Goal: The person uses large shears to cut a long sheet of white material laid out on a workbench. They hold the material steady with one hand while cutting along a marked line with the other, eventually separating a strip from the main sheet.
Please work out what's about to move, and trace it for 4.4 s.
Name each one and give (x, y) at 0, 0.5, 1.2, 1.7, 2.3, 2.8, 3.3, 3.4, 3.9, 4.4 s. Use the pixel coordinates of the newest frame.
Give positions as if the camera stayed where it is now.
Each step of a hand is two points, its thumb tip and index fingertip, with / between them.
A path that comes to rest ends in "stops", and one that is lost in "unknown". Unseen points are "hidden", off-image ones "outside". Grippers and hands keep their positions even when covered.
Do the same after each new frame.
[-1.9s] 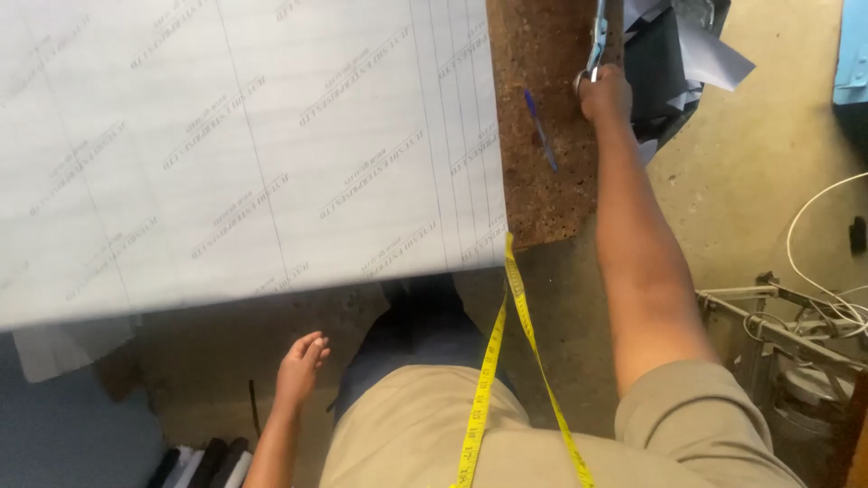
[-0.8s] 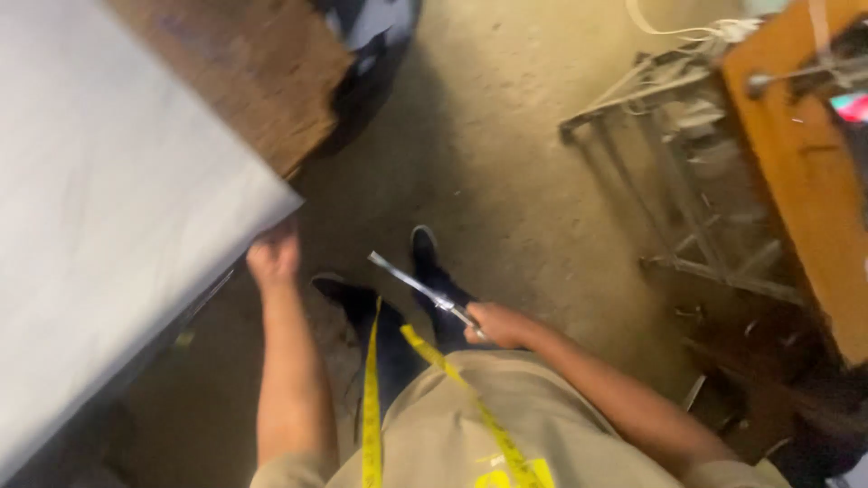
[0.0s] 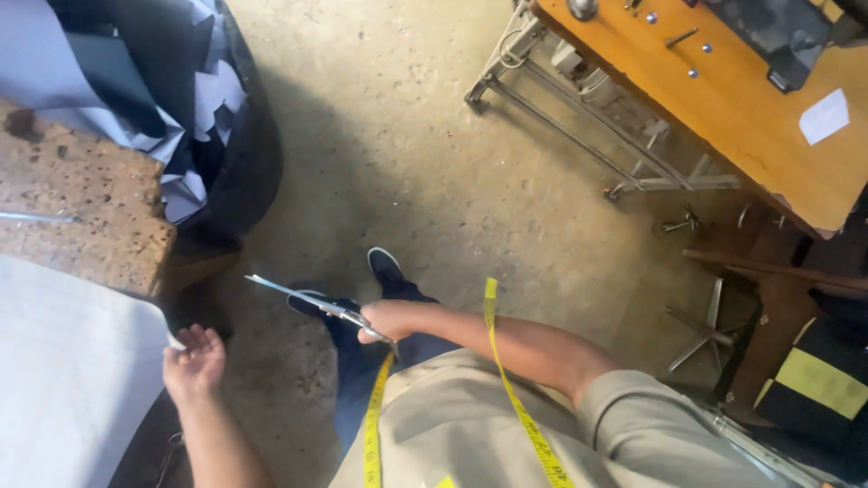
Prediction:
large metal shears: (332, 309) (333, 315) (301, 338) (254, 349) (229, 349) (224, 351) (221, 354) (221, 354) (197, 350) (195, 348)
large white printed sheet: (71, 373) (35, 374) outside outside (53, 484) (52, 483) stops
left hand: (168, 349)/(175, 340) (183, 328)/(192, 331) (183, 340)/(183, 329) (190, 330)/(197, 326) (186, 332)/(194, 334) (178, 336)/(189, 339) (172, 338)/(183, 342) stops
right hand: (364, 338)/(378, 334) (360, 350)/(376, 345) (332, 365)/(338, 361) (283, 377)/(293, 373) (257, 381)/(269, 376) (253, 382)/(269, 380) (247, 385)/(268, 383) (245, 386)/(267, 384) (223, 381)/(241, 380) (221, 379)/(241, 377)

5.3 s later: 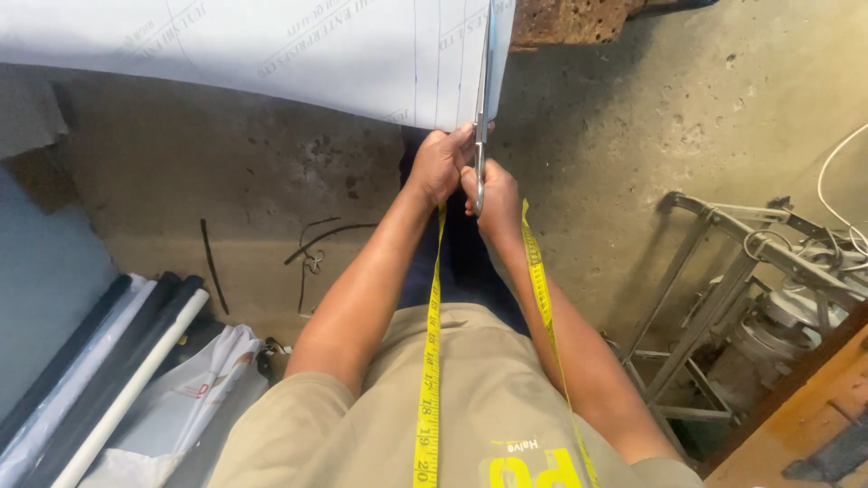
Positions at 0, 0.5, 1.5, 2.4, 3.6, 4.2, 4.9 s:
large metal shears: (481, 119) (481, 80) (484, 8) outside outside outside outside
large white printed sheet: (264, 49) (253, 41) (246, 15) outside outside outside outside
left hand: (477, 118)/(469, 131) (472, 126)/(464, 150) (475, 124)/(478, 116) (462, 121)/(472, 108) (478, 64)/(488, 28) (471, 62)/(496, 15) (461, 47)/(495, 11)
right hand: (463, 169)/(467, 186) (463, 132)/(470, 151) (469, 74)/(473, 92) outside outside outside outside

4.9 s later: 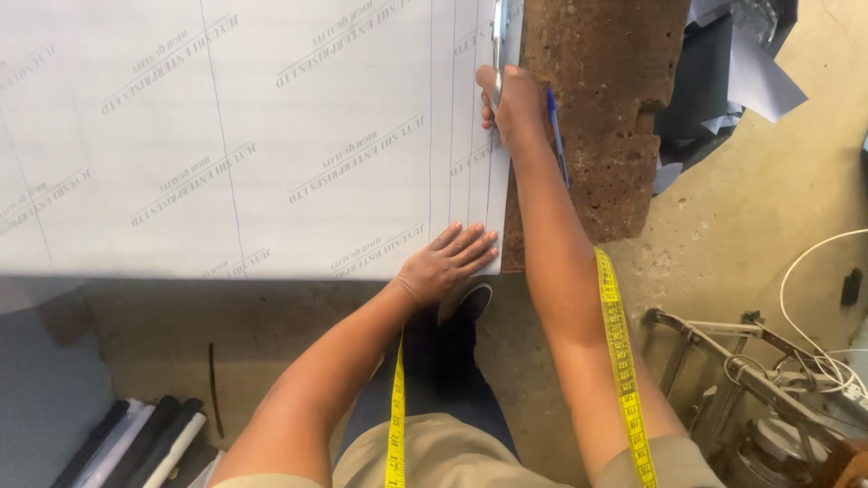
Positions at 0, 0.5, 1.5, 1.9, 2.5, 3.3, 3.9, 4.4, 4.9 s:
large metal shears: (498, 33) outside outside outside outside outside (493, 294) (474, 378) (464, 383)
large white printed sheet: (251, 138) (251, 138) (251, 138) (251, 138) (251, 138) (251, 138) (251, 138) (269, 228) (280, 258)
left hand: (471, 269)/(497, 251) (469, 274)/(497, 254) (461, 273)/(494, 254) (461, 272)/(493, 253) (457, 274)/(493, 253) (481, 293)/(496, 248) (447, 295)/(446, 286) (443, 284)/(443, 270) (461, 312)/(454, 299)
right hand: (489, 87)/(482, 86) (494, 17)/(489, 19) outside outside outside outside (479, 336)/(479, 345) (469, 422)/(467, 419) (453, 428)/(453, 424)

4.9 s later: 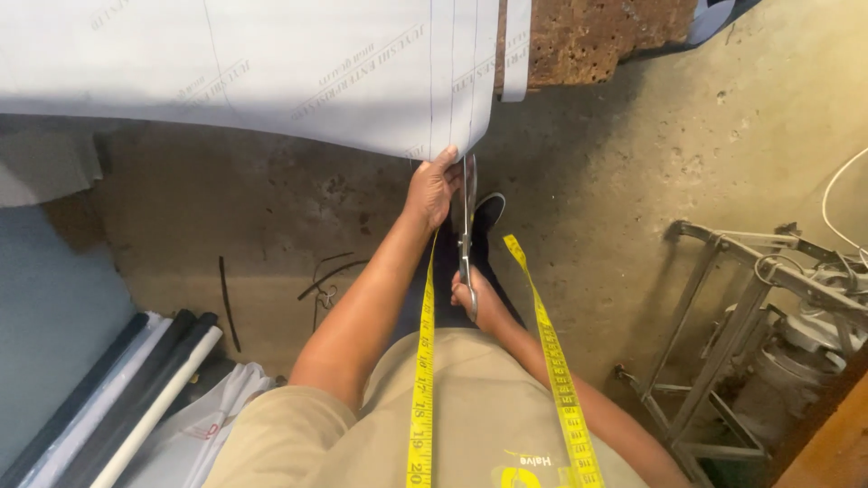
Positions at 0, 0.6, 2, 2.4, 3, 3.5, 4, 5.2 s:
large metal shears: (465, 241) (463, 240) (461, 212) (460, 211) (464, 175) (463, 170) (465, 141) (463, 106)
large white printed sheet: (251, 68) (254, 79) (255, 85) (255, 84) (251, 84) (255, 80) (253, 73) (252, 63)
left hand: (460, 147)/(454, 143) (457, 153)/(457, 150) (459, 153)/(460, 150) (458, 153)/(461, 156) (458, 151)/(467, 154) (455, 147)/(465, 153) (458, 145)/(453, 182) (456, 150)/(459, 171)
right hand: (453, 285)/(453, 285) (448, 284)/(450, 282) (447, 248)/(450, 260) (445, 247)/(449, 262) (447, 212)/(455, 225) (449, 212)/(454, 228) (450, 182)/(456, 197) (451, 153)/(456, 167)

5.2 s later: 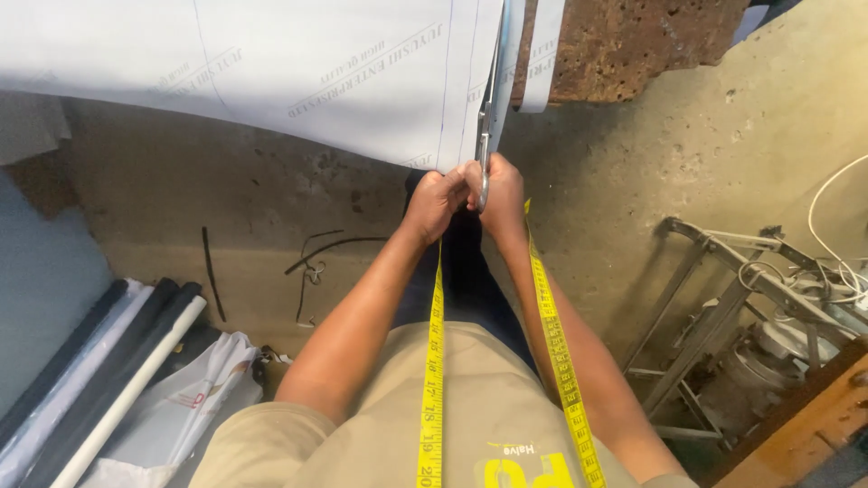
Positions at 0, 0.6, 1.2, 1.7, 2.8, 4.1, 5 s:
large metal shears: (484, 119) (492, 74) (500, 24) outside outside outside outside
large white printed sheet: (258, 65) (251, 57) (251, 45) (246, 29) outside outside outside
left hand: (474, 167)/(475, 189) (472, 160)/(483, 165) (468, 161)/(478, 159) (461, 165)/(476, 156) (451, 172)/(456, 173) (497, 110)/(512, 53) (488, 110)/(503, 61)
right hand: (468, 168)/(472, 182) (476, 131)/(478, 149) (483, 89)/(482, 104) (488, 27)/(488, 45) outside/(493, 3) outside outside

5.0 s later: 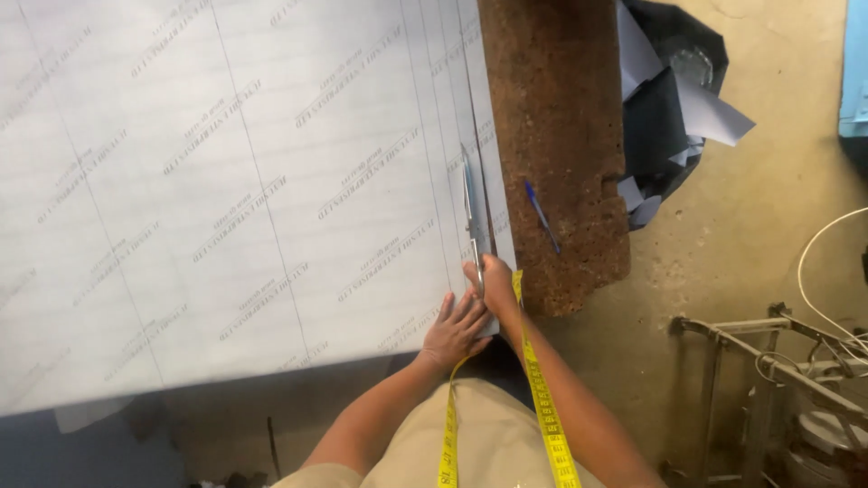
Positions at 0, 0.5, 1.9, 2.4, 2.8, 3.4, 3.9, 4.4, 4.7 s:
large metal shears: (471, 225) (469, 207) (455, 125) (449, 80) (443, 44) outside outside outside outside
right hand: (463, 266)/(471, 275) (465, 254)/(471, 264) (453, 175)/(455, 181) (446, 133)/(448, 141) (440, 96)/(442, 105) (441, 54)/(434, 57) (431, 33)/(434, 37) (430, 26)/(439, 29) (433, 26)/(435, 27)

